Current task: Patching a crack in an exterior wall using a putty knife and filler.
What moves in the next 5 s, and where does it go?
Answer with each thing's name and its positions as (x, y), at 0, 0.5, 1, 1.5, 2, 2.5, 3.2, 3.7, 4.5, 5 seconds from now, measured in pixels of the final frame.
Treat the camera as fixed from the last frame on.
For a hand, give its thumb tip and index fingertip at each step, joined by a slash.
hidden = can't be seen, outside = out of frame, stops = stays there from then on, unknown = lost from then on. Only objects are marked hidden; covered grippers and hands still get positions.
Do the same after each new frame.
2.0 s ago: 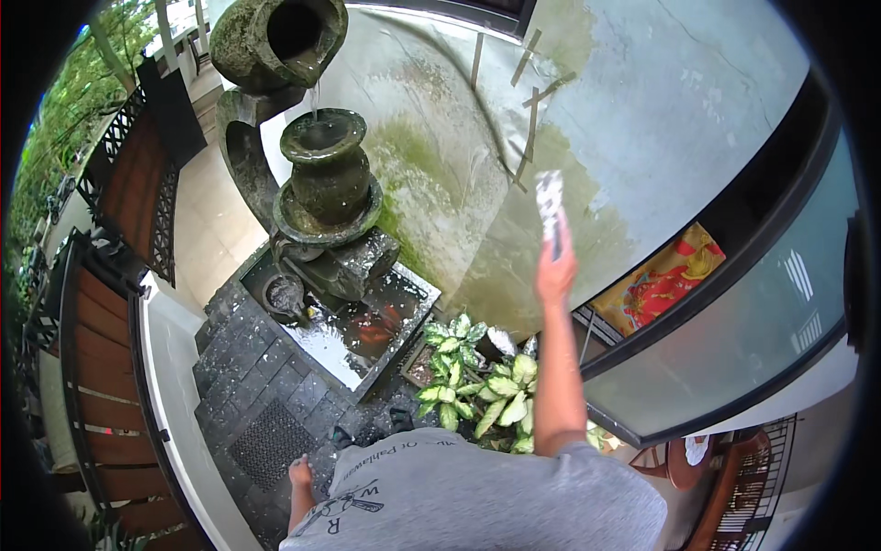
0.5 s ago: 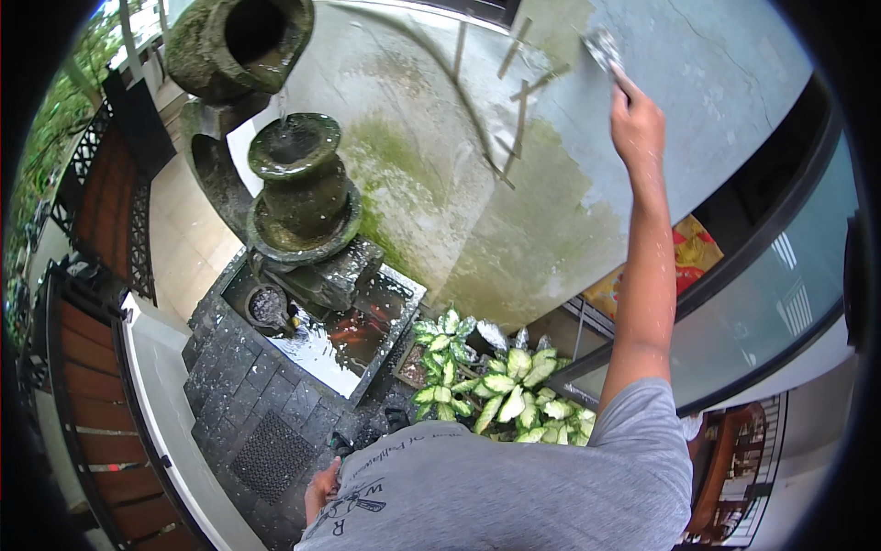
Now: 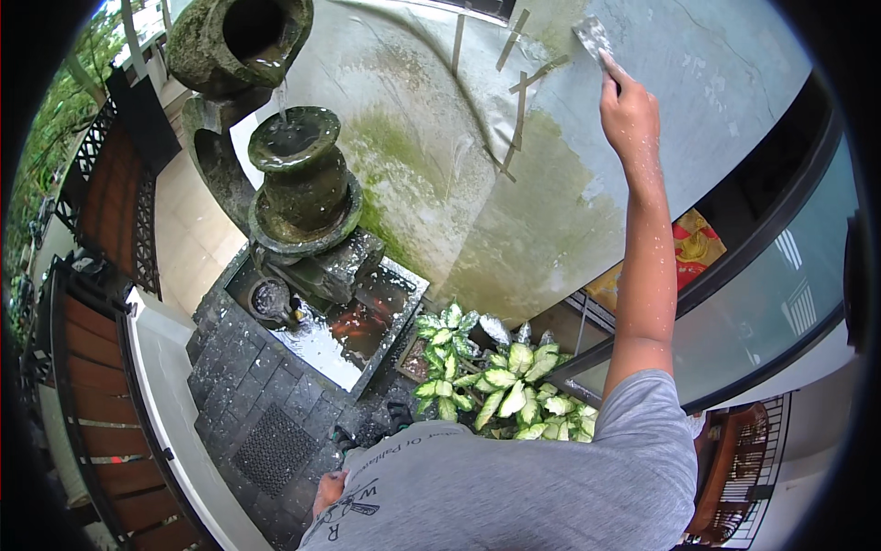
metal putty knife: (602, 51) (623, 61) (602, 45) (582, 53) (395, 359) (327, 398) (261, 442) (245, 476) (264, 470) (280, 481)
left hand: (345, 473)/(345, 481) (347, 480)/(354, 487) (342, 472)/(346, 477) (344, 469)/(347, 476) (343, 402)/(352, 410) (290, 391)/(299, 390) (207, 433)/(208, 427) (191, 475)/(184, 470) (116, 435)/(124, 432) (184, 501)/(186, 460)
right hand: (612, 82)/(607, 60) (625, 80)/(618, 57) (615, 75)/(609, 54) (590, 79)/(583, 58) (405, 377)/(412, 345) (338, 425)/(342, 398) (287, 465)/(291, 431) (282, 475)/(276, 456) (277, 466)/(255, 464) (271, 462)/(259, 443)

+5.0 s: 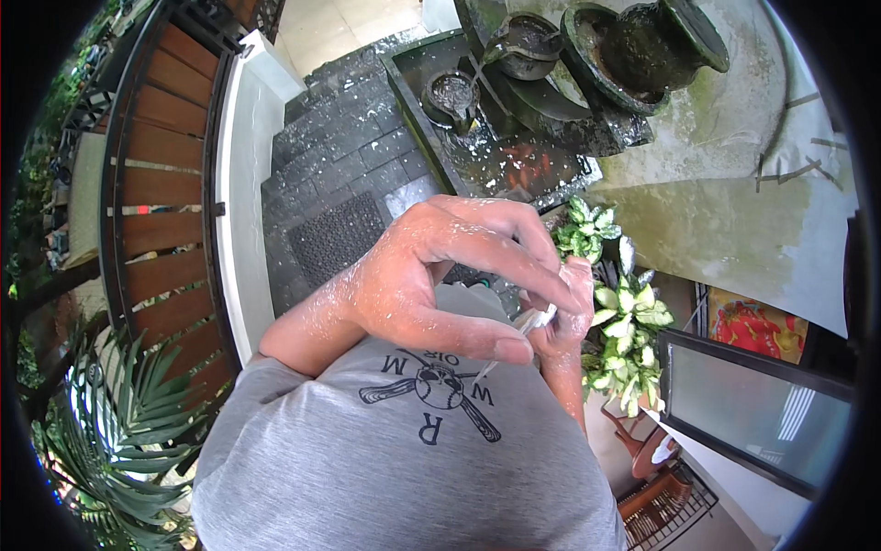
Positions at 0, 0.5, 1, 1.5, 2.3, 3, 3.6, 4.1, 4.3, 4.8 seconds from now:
metal putty knife: (530, 325) (615, 312) (624, 307) (643, 293) (557, 295) (569, 293) (555, 285) (695, 286) (808, 342) (508, 181)
left hand: (513, 370)/(562, 294) (565, 330)/(576, 272) (491, 287)/(490, 276) (466, 278)/(459, 272) (496, 259)/(484, 244) (490, 253)/(488, 249) (461, 233)/(466, 225) (454, 234)/(461, 230) (453, 235)/(458, 232) (444, 232)/(448, 230)
right hand: (515, 294)/(534, 270) (565, 278)/(572, 267) (590, 292)/(586, 288) (621, 321)/(622, 272) (546, 327)/(559, 305) (556, 317)/(561, 299) (544, 308)/(562, 293) (676, 309)/(687, 274) (781, 359)/(793, 286) (551, 225)/(552, 209)

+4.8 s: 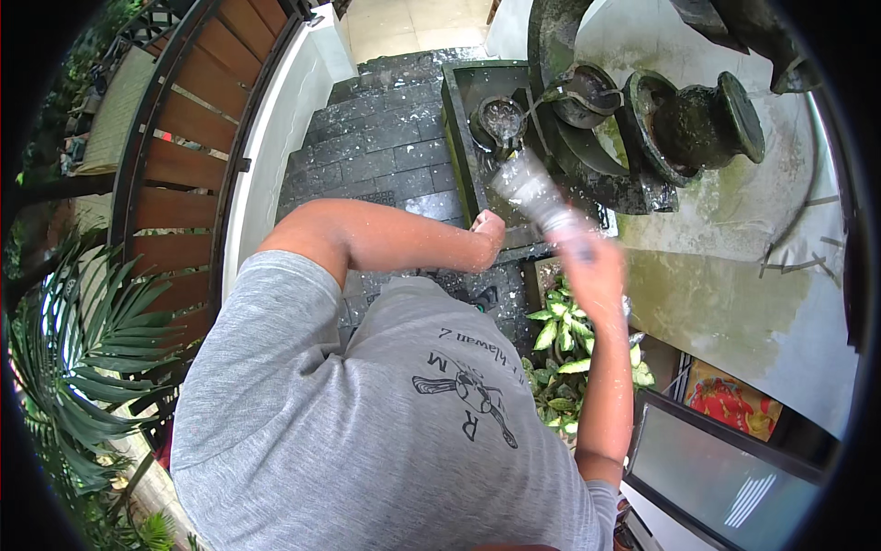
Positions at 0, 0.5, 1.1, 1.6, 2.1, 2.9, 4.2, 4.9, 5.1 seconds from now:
metal putty knife: (546, 209) (593, 263) (569, 302) (592, 314) (540, 385) (545, 378) (570, 351) (542, 368) (534, 372)
left hand: (463, 245)/(467, 244) (483, 270)/(482, 259) (579, 219)/(579, 232) (602, 229)/(596, 234) (472, 299)/(452, 288) (608, 314)/(597, 308) (625, 311)/(617, 305) (669, 224)/(676, 208) (664, 226)/(671, 208)
right hand: (576, 258)/(579, 244) (603, 285)/(585, 269) (586, 325)/(549, 315) (608, 337)/(576, 327) (542, 388)/(529, 391) (547, 380)/(535, 381) (570, 358)/(561, 366) (525, 384)/(523, 380) (536, 377)/(527, 383)

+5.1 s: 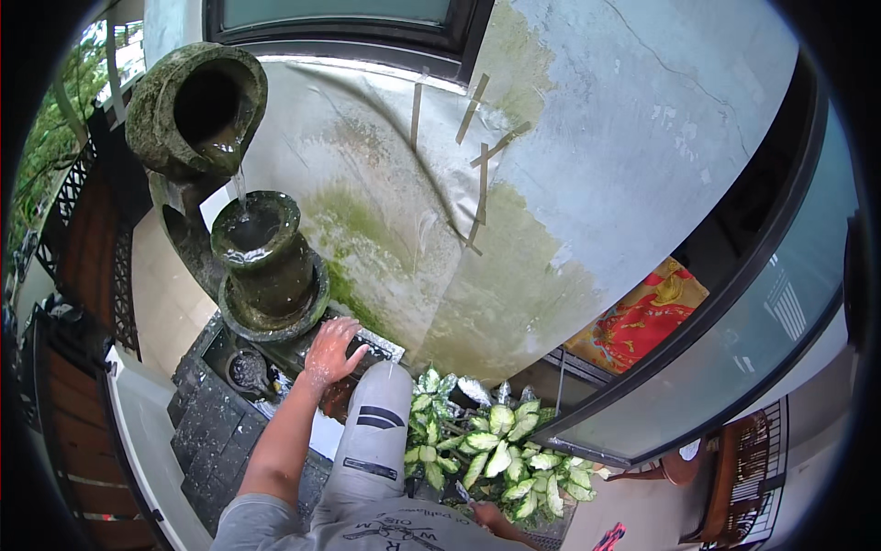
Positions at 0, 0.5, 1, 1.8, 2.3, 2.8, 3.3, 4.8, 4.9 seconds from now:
metal putty knife: (468, 501) (460, 480) (461, 484) (539, 293) (595, 53) (593, 56) (591, 50) (587, 42) (584, 35)
right hand: (472, 504)/(473, 512) (461, 477)/(470, 494) (459, 482)/(468, 495) (552, 315)/(553, 286) (617, 88)/(602, 60) (618, 91)/(604, 66) (610, 80)/(596, 57) (612, 68)/(598, 47) (610, 63)/(596, 43)

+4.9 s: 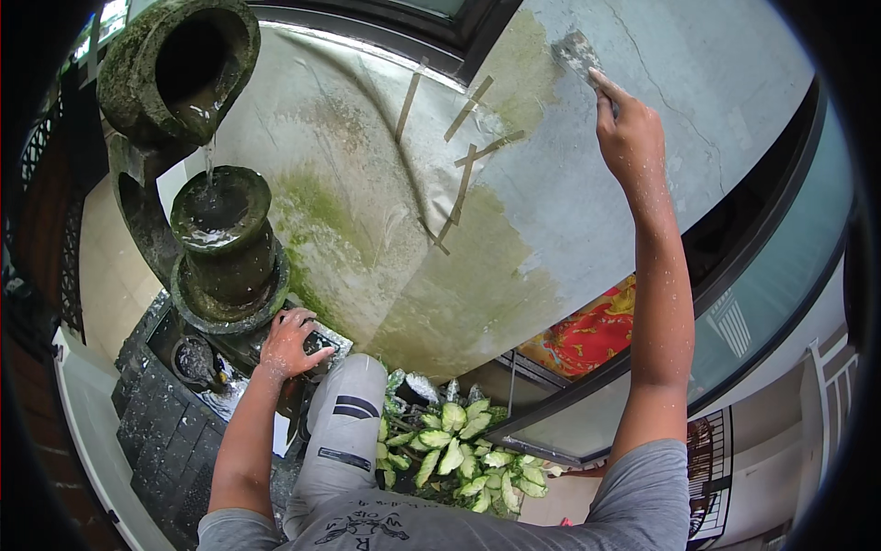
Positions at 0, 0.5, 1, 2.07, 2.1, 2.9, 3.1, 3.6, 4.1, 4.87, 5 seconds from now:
metal putty knife: (586, 66) (598, 72) (583, 64) (573, 50) (570, 50) (587, 54) (561, 32) (589, 50) (563, 30) (553, 23) (568, 29)
right hand: (605, 97)/(596, 75) (607, 96)/(597, 75) (605, 90)/(593, 68) (600, 81)/(590, 61) (595, 77)/(584, 58) (601, 69)/(588, 50) (590, 61)/(575, 44) (605, 66)/(591, 51) (596, 54)/(579, 39) (586, 44)/(568, 31) (591, 44)/(575, 30)

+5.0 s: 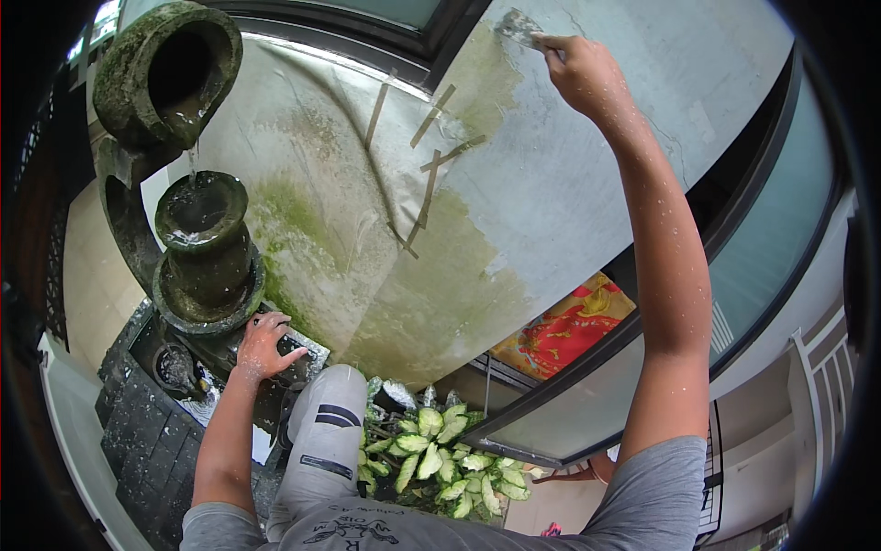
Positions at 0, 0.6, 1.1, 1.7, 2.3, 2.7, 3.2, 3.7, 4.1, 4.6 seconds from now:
metal putty knife: (529, 36) (509, 21) (523, 26) (524, 24) (530, 28) (503, 19) (531, 29) (556, 23) (508, 3) (548, 17)
right hand: (550, 49)/(536, 37) (538, 36)/(522, 25) (555, 43)/(539, 33) (554, 37)/(537, 27) (554, 41)/(540, 29) (533, 38)/(519, 28) (559, 42)/(543, 28) (572, 30)/(559, 20) (534, 11)/(525, 4) (566, 30)/(559, 20)

